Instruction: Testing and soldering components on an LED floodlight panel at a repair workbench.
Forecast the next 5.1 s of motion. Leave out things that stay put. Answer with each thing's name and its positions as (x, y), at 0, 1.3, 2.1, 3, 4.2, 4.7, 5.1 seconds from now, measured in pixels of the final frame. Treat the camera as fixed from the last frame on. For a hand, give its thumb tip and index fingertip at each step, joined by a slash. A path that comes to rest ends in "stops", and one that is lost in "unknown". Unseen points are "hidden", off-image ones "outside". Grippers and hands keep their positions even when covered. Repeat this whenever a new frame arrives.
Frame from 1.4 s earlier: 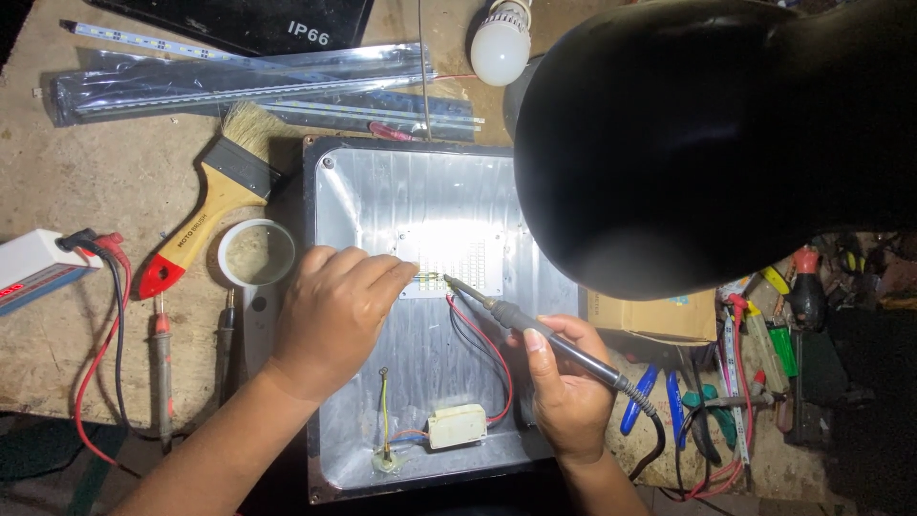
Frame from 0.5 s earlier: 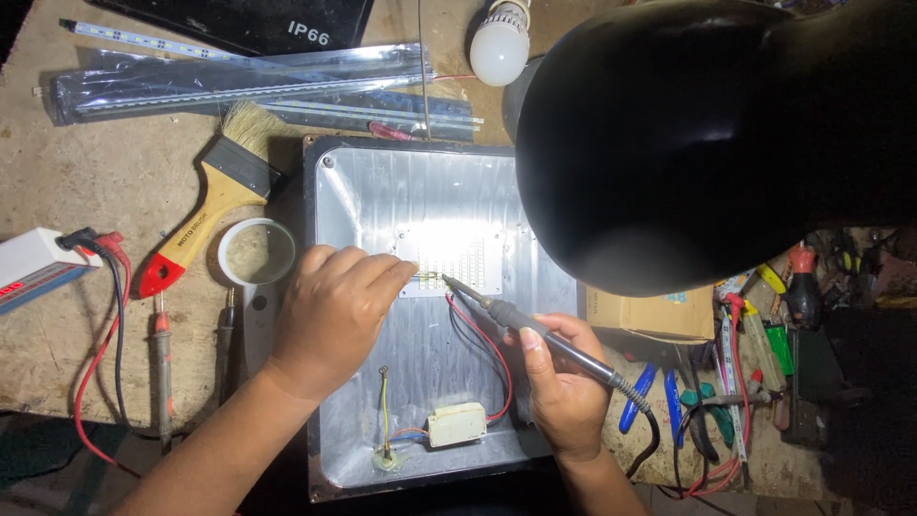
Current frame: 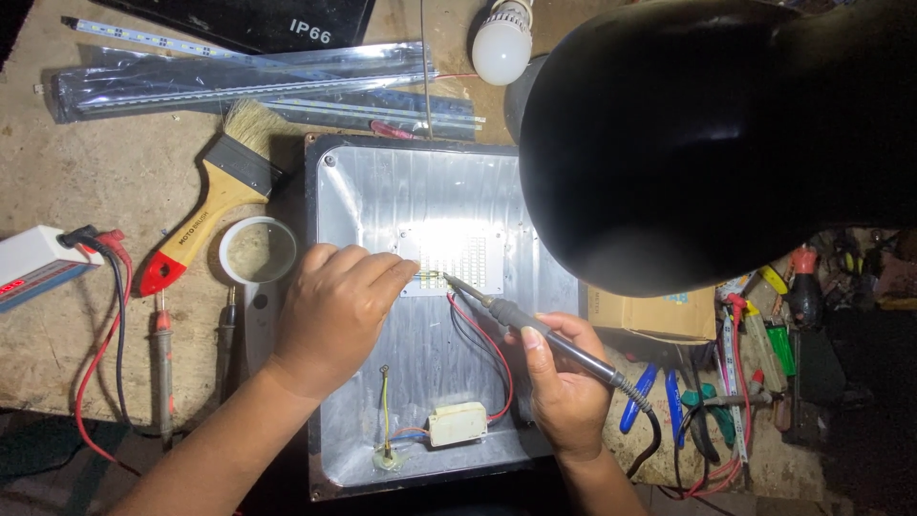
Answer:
soldering iron: (534, 328) (534, 329) (535, 329) (541, 330) (550, 399) (552, 428) (594, 400)
LED floodlight housing: (438, 314) (438, 314) (438, 314) (438, 314) (441, 319) (457, 346) (470, 348)
metal tweezers: (423, 272) (423, 272) (422, 271) (423, 271) (280, 132) (268, 183) (270, 255)
left hand: (386, 275)/(413, 269) (385, 276)/(413, 268) (385, 276)/(412, 269) (386, 278)/(413, 268) (295, 155)/(275, 137) (275, 209)/(248, 201) (253, 285)/(248, 280)
right hand: (527, 335)/(534, 321) (527, 335)/(535, 323) (530, 337)/(539, 323) (537, 337)/(548, 323) (535, 419)/(538, 425) (537, 443)/(542, 432) (575, 392)/(572, 385)

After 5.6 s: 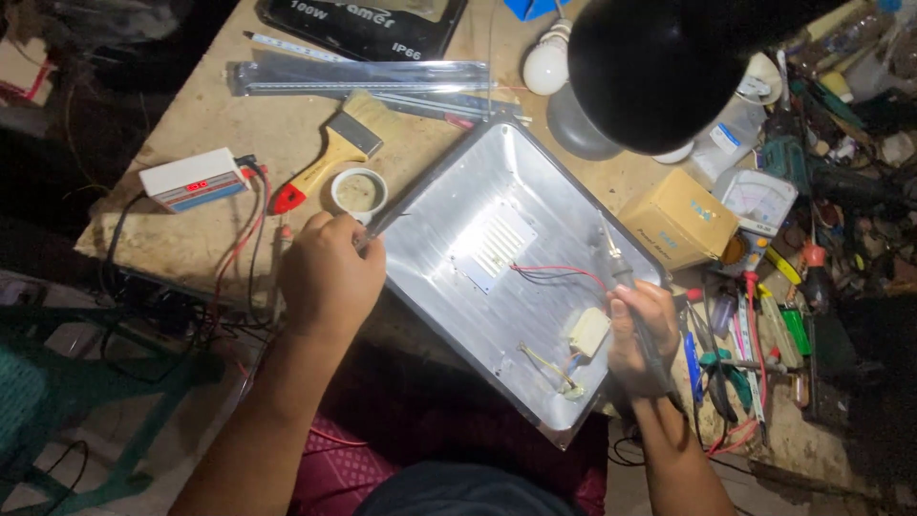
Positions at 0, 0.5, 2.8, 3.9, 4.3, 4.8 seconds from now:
soldering iron: (630, 298) (557, 406) (594, 323) (543, 333) (724, 393) outside
metal tweezers: (372, 232) (237, 261) (265, 269) stops
thin solder wire: hidden hidden (337, 385) (475, 237) (470, 242) (422, 249)
left hand: (365, 243)/(359, 242) (230, 279)/(233, 267) (272, 327)/(237, 290) (488, 233)/(490, 228) (464, 234)/(464, 237) (419, 255)/(409, 253)
right hand: (615, 304)/(616, 294) (520, 426)/(540, 420) (613, 326)/(595, 316) (533, 336)/(546, 319) (709, 395)/(724, 391) outside/(876, 466)

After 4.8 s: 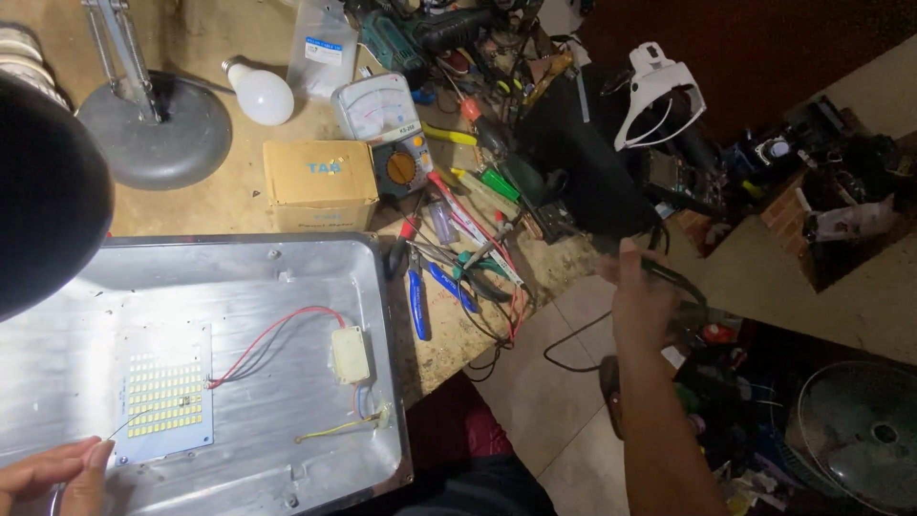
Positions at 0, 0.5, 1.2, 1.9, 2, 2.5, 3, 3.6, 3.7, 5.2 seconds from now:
soldering iron: (619, 254) (617, 251) (605, 268) (609, 243) (607, 240) (609, 244) (640, 279) (450, 368) (425, 390) (263, 480)
thin solder wire: (106, 441) (105, 441) (113, 432) (109, 434) (106, 434) (104, 438) (85, 452) (86, 476) (77, 484) (89, 489)
left hand: (110, 450)/(91, 465) outside/(93, 460) outside/(105, 442) (103, 436)/(91, 448) (100, 438)/(90, 441) (105, 445)/(74, 453) (86, 458)/(71, 449) (83, 479)/(70, 492) (76, 483)/(69, 492) (99, 447)/(77, 458)
right hand: (627, 243)/(599, 265) (630, 248)/(619, 246) (592, 273)/(586, 256) (626, 237)/(610, 244) (627, 237)/(618, 232) (626, 244)/(612, 243) (632, 272)/(624, 274) (457, 376)/(451, 360) (421, 401)/(422, 390) (259, 476)/(244, 466)

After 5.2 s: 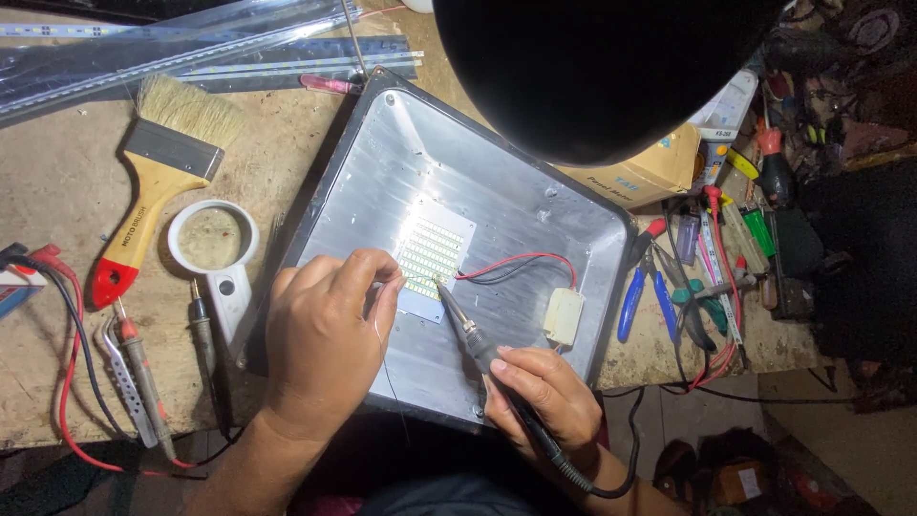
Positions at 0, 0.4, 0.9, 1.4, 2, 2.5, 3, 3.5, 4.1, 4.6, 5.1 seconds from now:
soldering iron: (502, 384) (501, 384) (499, 382) (512, 383) (582, 287) (557, 275) (545, 277) (544, 278) (548, 281) (700, 292) (618, 331)
thin solder wire: (381, 308) (381, 307) (380, 306) (377, 306) (381, 307) (382, 306) (382, 305) (381, 305) (382, 306) (364, 323) (305, 239)
left hand: (395, 279)/(388, 280) (393, 277)/(388, 281) (395, 278)/(388, 279) (394, 275)/(385, 278) (398, 274)/(392, 272) (394, 277)/(392, 274) (395, 276)/(392, 273) (396, 276)/(394, 279) (397, 276)/(395, 278) (355, 327)/(352, 347) (302, 238)/(296, 244)
right hand: (491, 377)/(497, 364) (489, 378)/(496, 362) (486, 376)/(494, 361) (493, 384)/(507, 365) (560, 298)/(561, 271) (522, 281)/(517, 272) (512, 286)/(509, 272) (513, 289)/(508, 273) (512, 292)/(508, 273) (701, 293)/(702, 274) (622, 347)/(617, 319)

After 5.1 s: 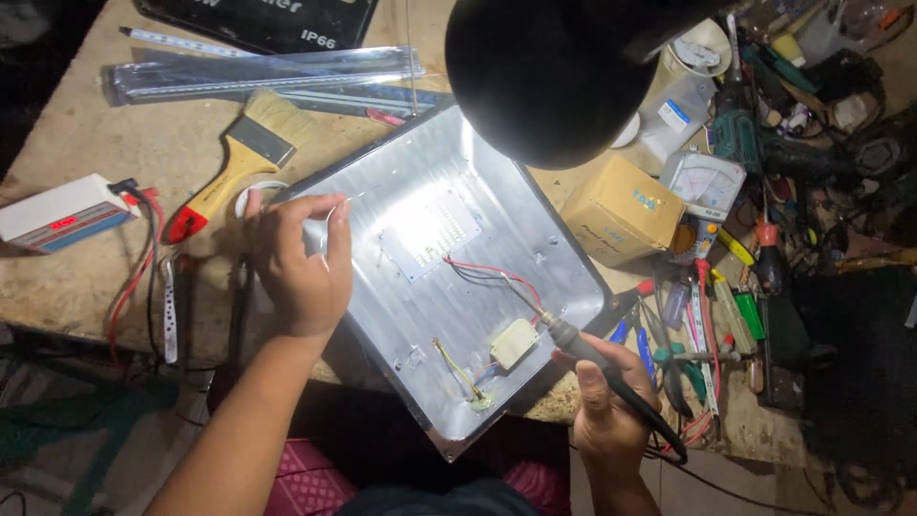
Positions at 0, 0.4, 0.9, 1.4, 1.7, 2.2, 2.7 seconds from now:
soldering iron: (585, 351) (684, 339) (737, 223) (691, 226) (677, 242) (706, 272) (745, 308)
LED floodlight housing: (444, 269) (456, 274) (456, 265) (452, 251) (444, 246) stops
thin solder wire: (341, 205) (435, 391) (512, 420) (411, 375) (373, 354) (281, 455) outside
small cardboard box: (622, 211) (622, 211) (622, 211) (627, 226) (625, 234) (611, 241) (611, 241)
left hand: (339, 205)/(334, 205) (433, 379)/(431, 389) (506, 430)/(505, 422) (409, 392)/(409, 386) (367, 368)/(369, 369) unknown
right hand: (584, 363)/(587, 342) (698, 369)/(693, 338) (662, 252)/(716, 212) (609, 262)/(669, 222) (585, 262)/(659, 232) (612, 283)/(690, 256) (694, 286)/(742, 274)

